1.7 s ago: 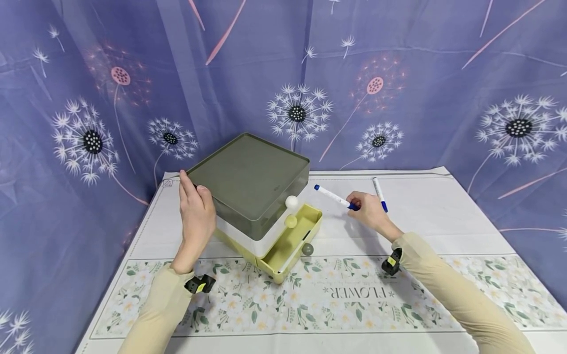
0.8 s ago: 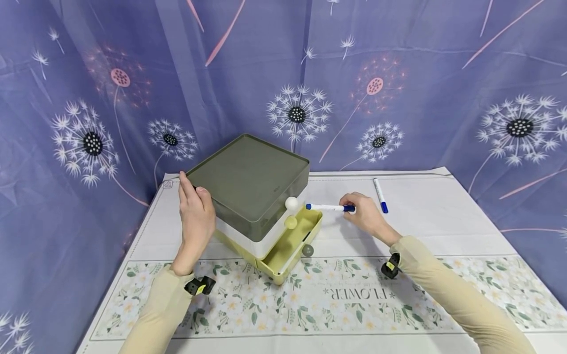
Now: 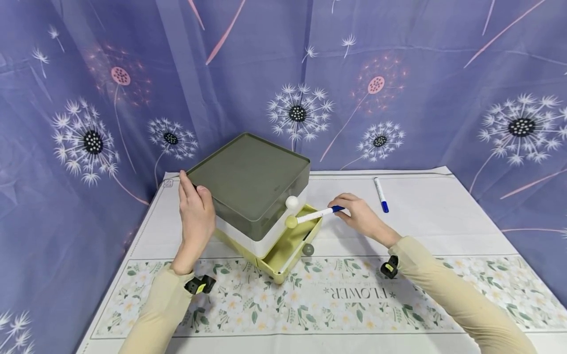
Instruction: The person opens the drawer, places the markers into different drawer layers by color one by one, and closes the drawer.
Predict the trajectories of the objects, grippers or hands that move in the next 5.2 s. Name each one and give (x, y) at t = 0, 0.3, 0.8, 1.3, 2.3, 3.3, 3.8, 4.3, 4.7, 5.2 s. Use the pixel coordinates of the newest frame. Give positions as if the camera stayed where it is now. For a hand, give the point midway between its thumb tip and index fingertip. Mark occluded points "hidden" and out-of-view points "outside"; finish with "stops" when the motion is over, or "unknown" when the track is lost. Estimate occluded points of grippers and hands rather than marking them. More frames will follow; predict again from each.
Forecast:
white marker with blue cap: (319, 214) (313, 219) (306, 228) (300, 239) (288, 231) stops
right hand: (335, 210) (331, 211) (325, 215) (321, 220) (316, 230) (341, 206) (359, 200) (373, 198) (379, 197) (387, 200)

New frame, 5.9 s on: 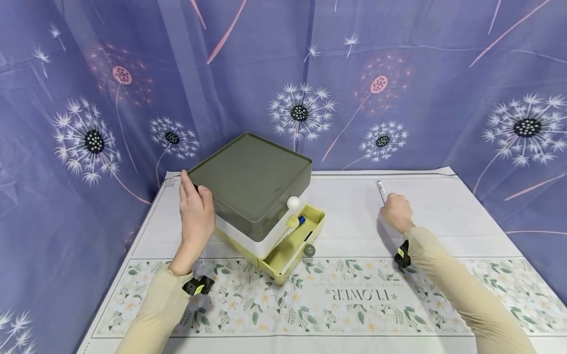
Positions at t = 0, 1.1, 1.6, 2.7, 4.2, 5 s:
white marker with blue cap: (384, 196) (366, 193) (359, 193) (345, 200) (320, 217) (305, 234)
right hand: (391, 209) (375, 207) (372, 207) (361, 208) (336, 215) (321, 221)

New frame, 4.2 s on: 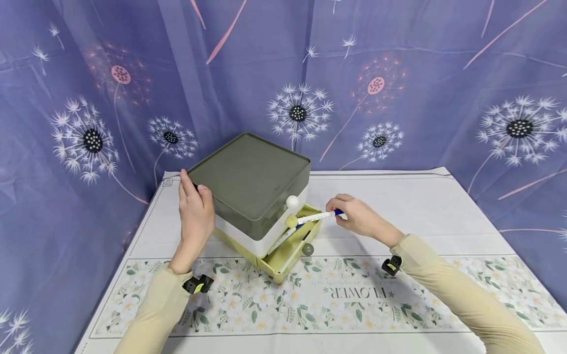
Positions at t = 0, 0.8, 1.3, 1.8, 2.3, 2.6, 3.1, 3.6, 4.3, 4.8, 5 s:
white marker with blue cap: (318, 216) (304, 233) (299, 242) (293, 246) (287, 237) stops
right hand: (334, 214) (319, 220) (315, 226) (312, 235) (313, 234) (314, 238) (311, 246) (309, 249) stops

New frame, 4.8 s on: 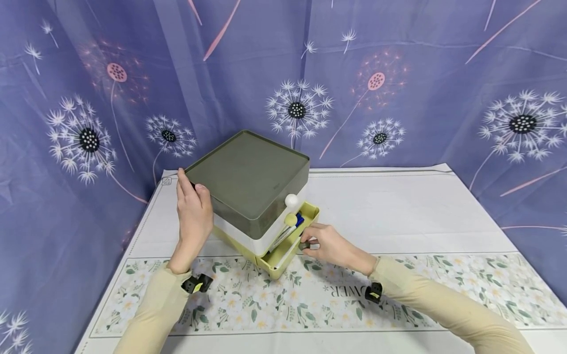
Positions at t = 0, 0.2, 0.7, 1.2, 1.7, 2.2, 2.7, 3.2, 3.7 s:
right hand: (305, 249) (305, 248) (303, 246) (300, 244) (299, 244) (296, 241) (292, 238) stops

